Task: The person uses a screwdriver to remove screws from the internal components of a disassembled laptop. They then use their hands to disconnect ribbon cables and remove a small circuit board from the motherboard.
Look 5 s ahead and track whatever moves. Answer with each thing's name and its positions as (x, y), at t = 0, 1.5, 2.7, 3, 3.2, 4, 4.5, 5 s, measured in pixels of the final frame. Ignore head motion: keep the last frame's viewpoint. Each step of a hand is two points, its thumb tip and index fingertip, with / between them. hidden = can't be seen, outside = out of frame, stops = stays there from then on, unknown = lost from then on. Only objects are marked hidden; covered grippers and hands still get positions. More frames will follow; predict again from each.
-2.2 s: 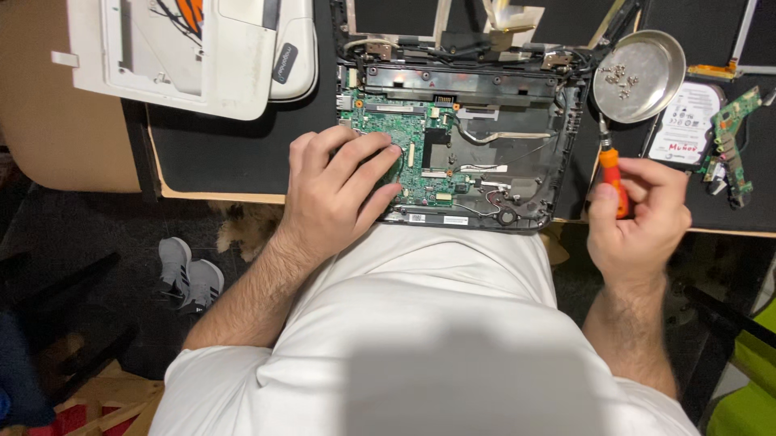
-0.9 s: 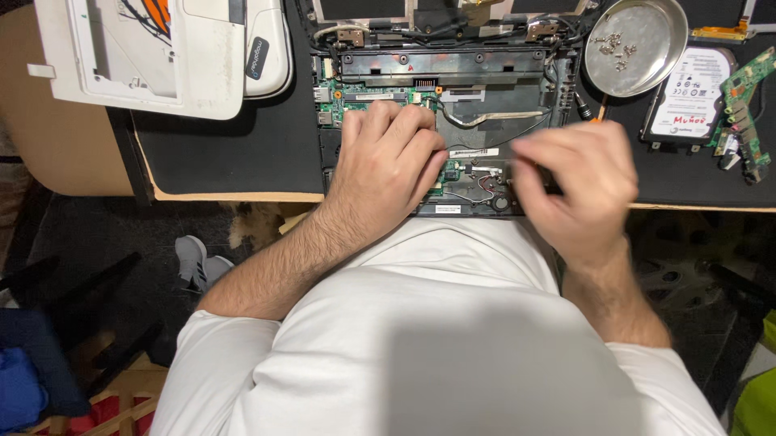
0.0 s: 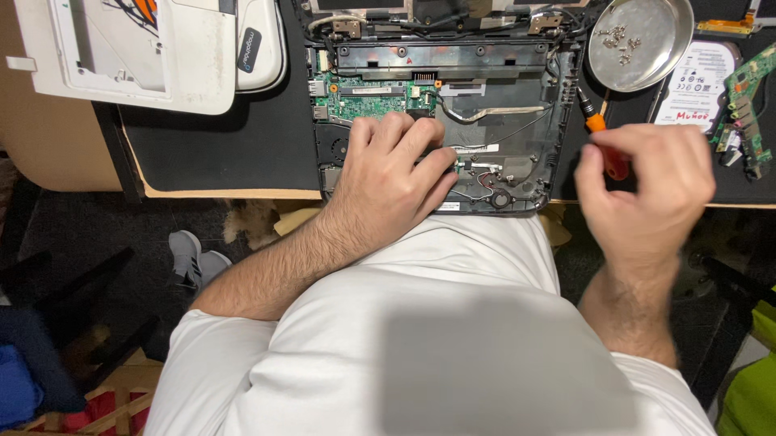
red and orange screwdriver: (601, 137) (601, 137) (521, 146) (506, 142) (502, 144) (493, 151) stops
left hand: (455, 169)/(443, 158) (444, 154)/(447, 171) (440, 177)/(438, 170) stops
right hand: (597, 139)/(601, 139) (568, 144)/(576, 141) (523, 148)/(527, 129) (476, 142)/(509, 124) (471, 144)/(504, 126) (473, 145)/(510, 131) stops

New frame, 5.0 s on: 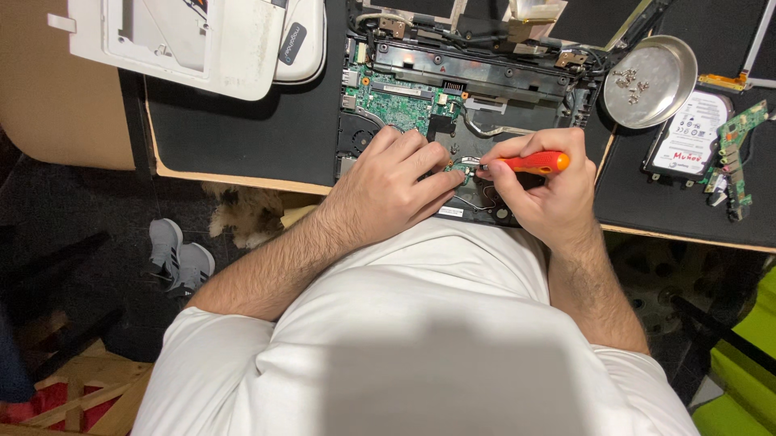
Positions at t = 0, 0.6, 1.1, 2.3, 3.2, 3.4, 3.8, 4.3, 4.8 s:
red and orange screwdriver: (521, 163) (526, 171) (526, 170) (529, 173) (524, 177) (525, 179) (522, 182) (534, 182) (584, 182)
right hand: (492, 157)/(528, 153) (496, 165)/(531, 162) (495, 164)/(529, 164) (494, 167)/(529, 166) (490, 169)/(526, 169) (490, 169)/(528, 172) (484, 170)/(523, 174) (499, 168)/(540, 173) (584, 179)/(578, 176)

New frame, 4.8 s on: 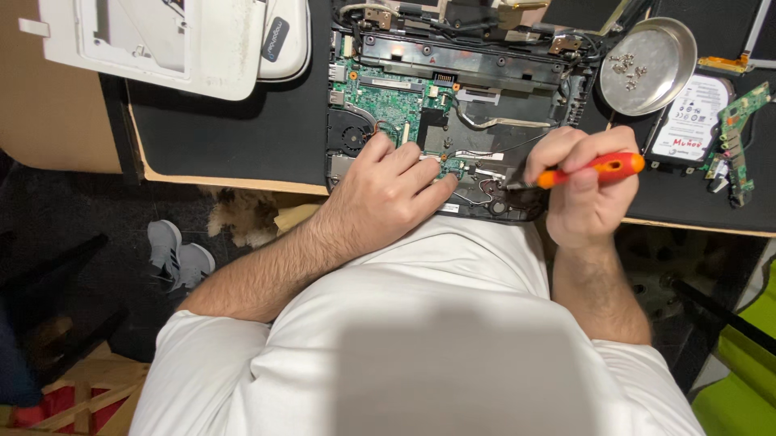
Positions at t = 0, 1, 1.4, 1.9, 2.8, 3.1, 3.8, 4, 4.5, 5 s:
red and orange screwdriver: (580, 173) (502, 116) stops
left hand: (447, 177)/(448, 180) (459, 176)/(445, 173) (459, 174)/(440, 175) (461, 174)/(436, 176) (477, 163)/(461, 169) (466, 155)/(453, 162) (460, 152)/(452, 158) (459, 151)/(452, 156) (452, 150)/(445, 156) (450, 149)/(444, 159)
right hand: (579, 170)/(573, 167) (480, 163)/(487, 157) (469, 159)/(477, 163) (473, 161)/(474, 166) (482, 158)/(487, 168) (501, 149)/(500, 154) (498, 148)/(495, 152) (476, 155)/(476, 154) (459, 152)/(471, 160) (453, 152)/(467, 154)

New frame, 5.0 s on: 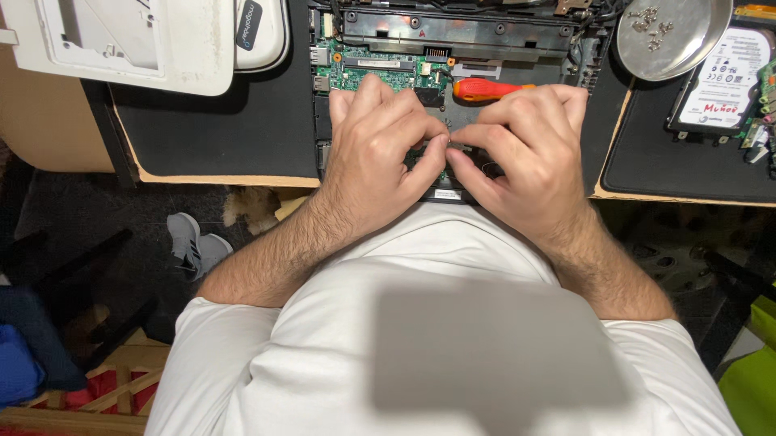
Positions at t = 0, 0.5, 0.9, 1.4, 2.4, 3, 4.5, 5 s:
left hand: (443, 133)/(438, 144) (439, 131)/(434, 142) (433, 124)/(433, 138) (438, 123)/(410, 152) (432, 127)/(432, 142) stops

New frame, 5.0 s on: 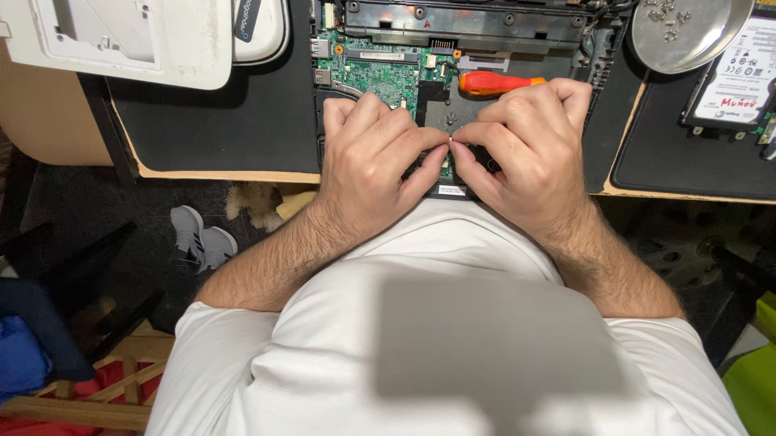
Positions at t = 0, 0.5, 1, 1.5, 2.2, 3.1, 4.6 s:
red and orange screwdriver: (508, 84) (508, 84) (508, 84) (508, 84) (508, 84) (507, 84) (526, 147)
left hand: (445, 136)/(440, 142) (442, 133)/(436, 138) (434, 133)/(431, 135) (474, 145)/(467, 134) (477, 141)/(464, 148) (461, 144)/(453, 148) (465, 144)/(457, 151)
right hand: (454, 126)/(463, 137) (454, 125)/(464, 137) (482, 125)/(490, 128) (523, 137)/(518, 148) (519, 127)/(516, 135) (527, 93)/(528, 77) (496, 148)/(528, 131)

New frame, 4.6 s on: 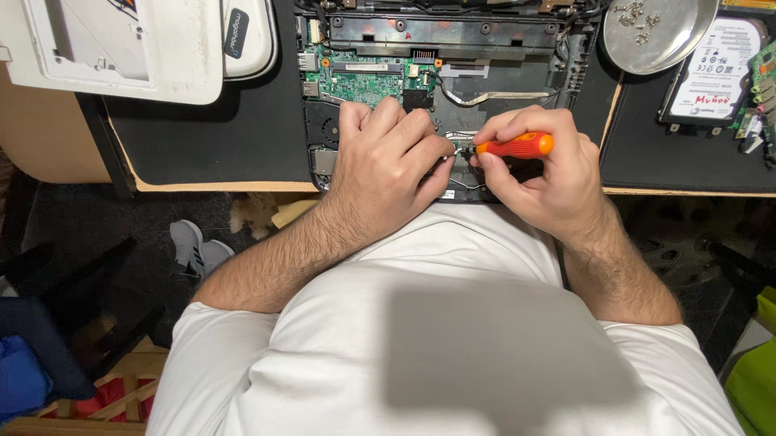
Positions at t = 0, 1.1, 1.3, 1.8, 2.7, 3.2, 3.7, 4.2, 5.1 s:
red and orange screwdriver: (509, 148) (528, 149) (529, 149) (528, 162) (539, 153) (559, 153) (517, 155) (518, 155) (543, 151)
right hand: (481, 150)/(510, 132) (494, 149)/(539, 135) (494, 146)/(541, 138) (491, 153)/(535, 150) (500, 156)/(532, 143) (527, 147)/(527, 140) (495, 142)/(496, 139) (498, 141)/(497, 136) (517, 148)/(501, 134)

